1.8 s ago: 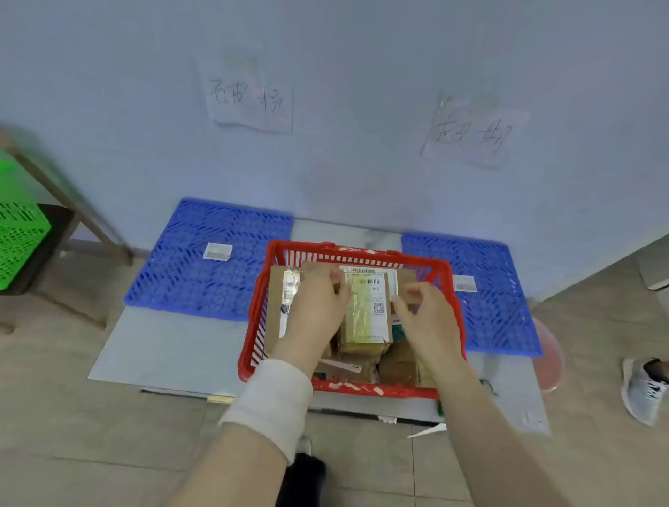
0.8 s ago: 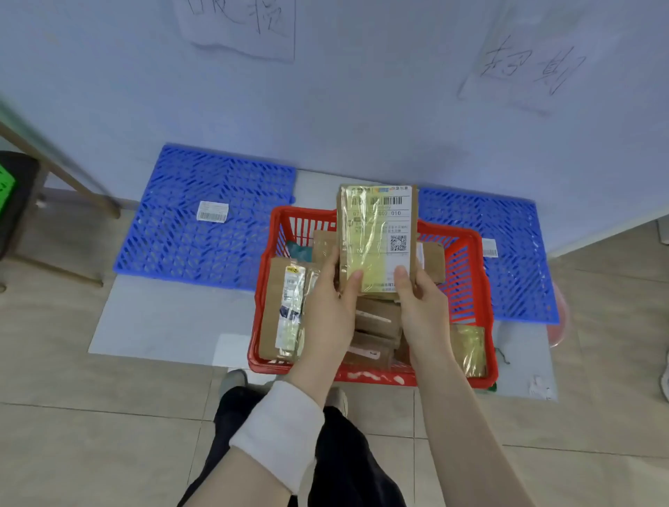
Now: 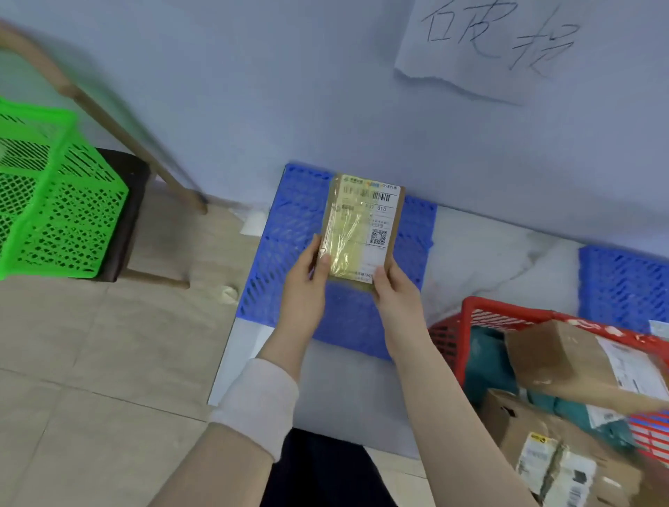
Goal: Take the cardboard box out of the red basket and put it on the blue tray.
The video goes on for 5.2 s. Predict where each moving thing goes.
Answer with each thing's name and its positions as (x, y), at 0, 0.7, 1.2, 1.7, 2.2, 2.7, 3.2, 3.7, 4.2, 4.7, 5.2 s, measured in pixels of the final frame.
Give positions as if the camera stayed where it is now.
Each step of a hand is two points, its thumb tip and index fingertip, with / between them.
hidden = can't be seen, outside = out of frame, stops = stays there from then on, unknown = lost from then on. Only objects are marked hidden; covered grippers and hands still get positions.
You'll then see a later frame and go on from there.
small box with yellow-green label: (362, 230) (307, 173) stops
cardboard box marked 8732: (554, 460) (554, 460) (554, 460) (554, 460) (545, 500) (515, 470) (580, 449) (430, 249) (357, 203) (350, 202) (350, 191)
left hand: (328, 252)/(321, 233) (286, 184)/(287, 184) (288, 182)/(278, 174) (364, 273)/(366, 251) (517, 439)/(508, 402) (500, 486)/(476, 457) (562, 473)/(521, 432) (396, 276)/(377, 247) (333, 221)/(323, 210) (331, 216)/(314, 223) (331, 202)/(307, 218)
right hand: (375, 269)/(373, 245) (315, 192)/(314, 186) (320, 192)/(340, 188) (400, 291)/(416, 263) (594, 467)/(615, 430) (557, 506)/(551, 474) (627, 499)/(616, 457) (448, 293)/(455, 268) (368, 233)/(373, 215) (364, 224)/(372, 216) (364, 212)/(374, 204)

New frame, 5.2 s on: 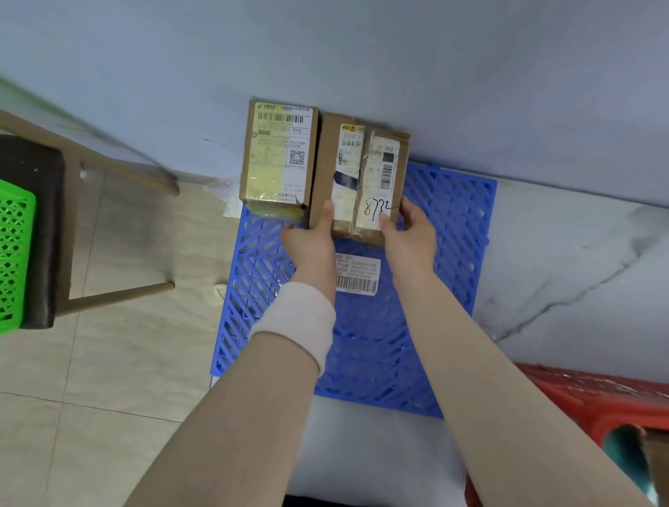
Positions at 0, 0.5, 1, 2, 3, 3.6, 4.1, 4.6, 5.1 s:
taped box with yellow-white label: outside outside outside outside outside outside outside (540, 296) (443, 203)
left hand: (329, 201)/(296, 223) (454, 412)/(429, 361) outside outside outside outside outside (489, 371)/(441, 338) (409, 248)/(390, 252)
right hand: (384, 214)/(399, 194) (506, 430)/(524, 369) outside outside outside unknown

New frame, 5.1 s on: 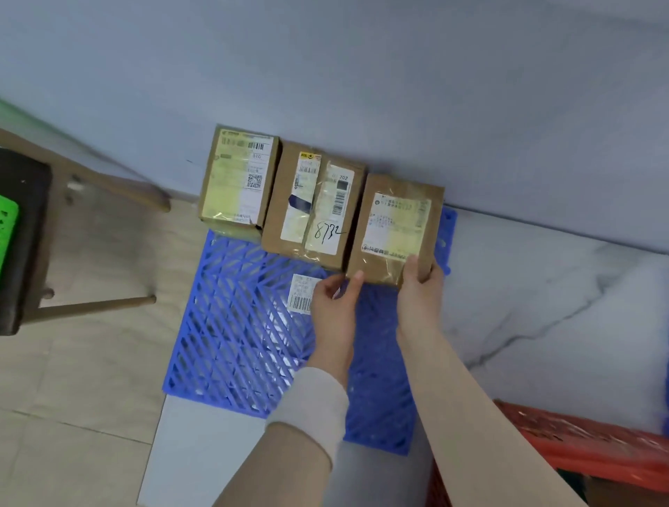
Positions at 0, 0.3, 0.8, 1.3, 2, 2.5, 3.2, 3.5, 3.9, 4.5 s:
taped box with yellow-white label: (396, 230) (395, 215) stops
long box with white label: outside outside outside outside outside outside outside (255, 448) (285, 286) (282, 290)
left hand: (361, 272)/(346, 275) (362, 258)/(353, 272) (413, 338)/(385, 324) outside outside/(587, 503) outside outside (207, 459)/(223, 409) (261, 295)/(262, 290) (280, 326)/(266, 324)
right hand: (412, 255)/(418, 249) (411, 239)/(423, 237) (474, 342)/(499, 313) outside outside outside outside (397, 484)/(395, 433) (360, 312)/(365, 299) (370, 336)/(403, 322)

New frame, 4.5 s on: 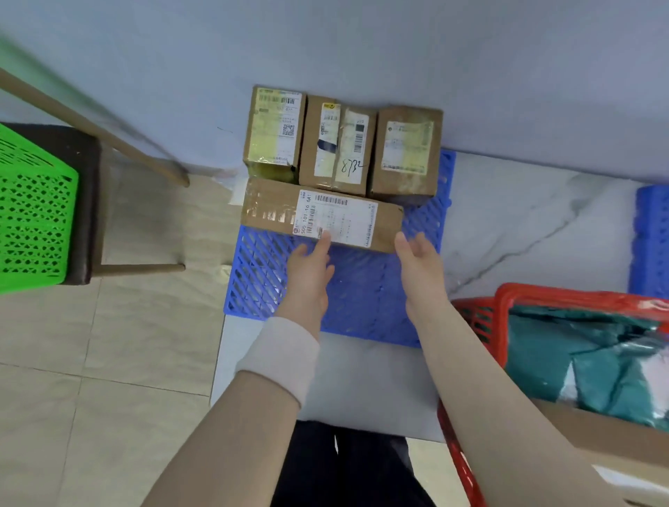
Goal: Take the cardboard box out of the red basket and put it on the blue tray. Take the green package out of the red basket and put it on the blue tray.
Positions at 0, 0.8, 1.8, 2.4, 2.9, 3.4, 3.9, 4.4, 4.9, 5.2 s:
box with split seam and white strips: (612, 460) (617, 493) (646, 493) (291, 316) (298, 267) (290, 270) stops
small green mailer package: (632, 376) (632, 376) (632, 376) (632, 376) (632, 376) (632, 376) (632, 376) (632, 376) (630, 383) outside
left hand: (330, 232)/(312, 243) (627, 471)/(560, 420) outside/(563, 494) (215, 303)/(212, 312) (249, 254)/(242, 254) (252, 264)/(233, 248) (507, 375)/(493, 348) (632, 447)/(592, 418) (618, 403)/(584, 397) outside
right hand: (398, 234)/(420, 231) outside outside (350, 315)/(369, 300) (341, 272)/(354, 266) (336, 287)/(375, 270) (569, 421)/(586, 383) outside/(666, 469) (649, 417)/(633, 432) outside

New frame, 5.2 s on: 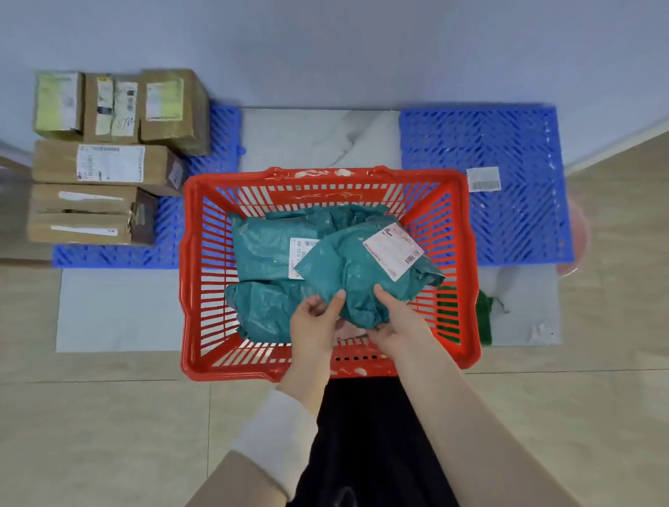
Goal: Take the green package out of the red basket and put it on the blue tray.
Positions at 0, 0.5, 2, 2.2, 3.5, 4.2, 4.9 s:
small green mailer package: (368, 267) (475, 232) (541, 149) (551, 149) stops
green package with handwritten label: (282, 247) (282, 247) hidden hidden (303, 251) (319, 237) (538, 145)
left hand: (344, 290)/(335, 297) (438, 272)/(416, 261) (537, 170)/(513, 170) (545, 179)/(519, 176) (294, 259)/(260, 252) (335, 253)/(288, 266) (554, 160)/(502, 159)
right hand: (368, 287)/(368, 286) (496, 295)/(505, 274) (562, 171)/(581, 167) (574, 182)/(590, 174) (311, 248)/(347, 235) (360, 254)/(362, 256) (624, 183)/(610, 191)

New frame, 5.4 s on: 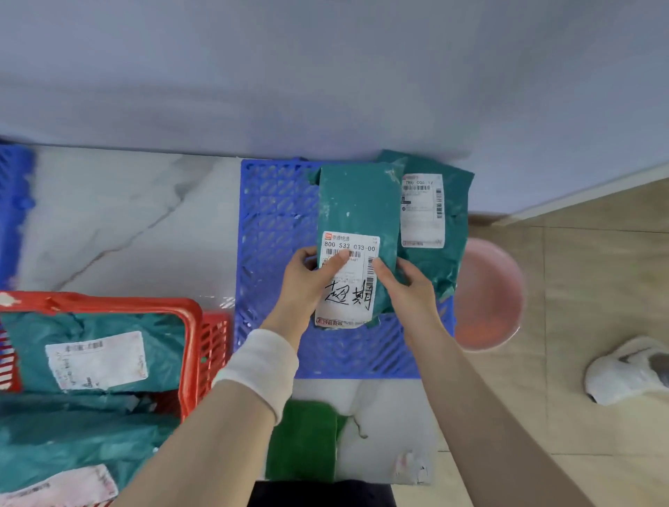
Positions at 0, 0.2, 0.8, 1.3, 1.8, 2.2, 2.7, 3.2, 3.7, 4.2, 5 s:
green package with handwritten label: (355, 240) (363, 223) (367, 214) (362, 217) stops
large green mailer package: (68, 455) (68, 455) (68, 455) (68, 455) (68, 455) (80, 430) (133, 407) (88, 389) (148, 349) (252, 317) (362, 339)
left hand: (345, 253)/(330, 252) (351, 231)/(344, 235) (353, 219)/(321, 213) (255, 348)/(242, 319) outside outside outside outside outside outside/(123, 457) (322, 373)/(297, 376)
right hand: (371, 260)/(375, 256) (376, 234)/(382, 234) (378, 226)/(408, 212) (280, 354)/(316, 320) outside/(69, 474) outside (22, 485)/(68, 414) outside/(8, 441) outside outside (446, 373)/(458, 351)

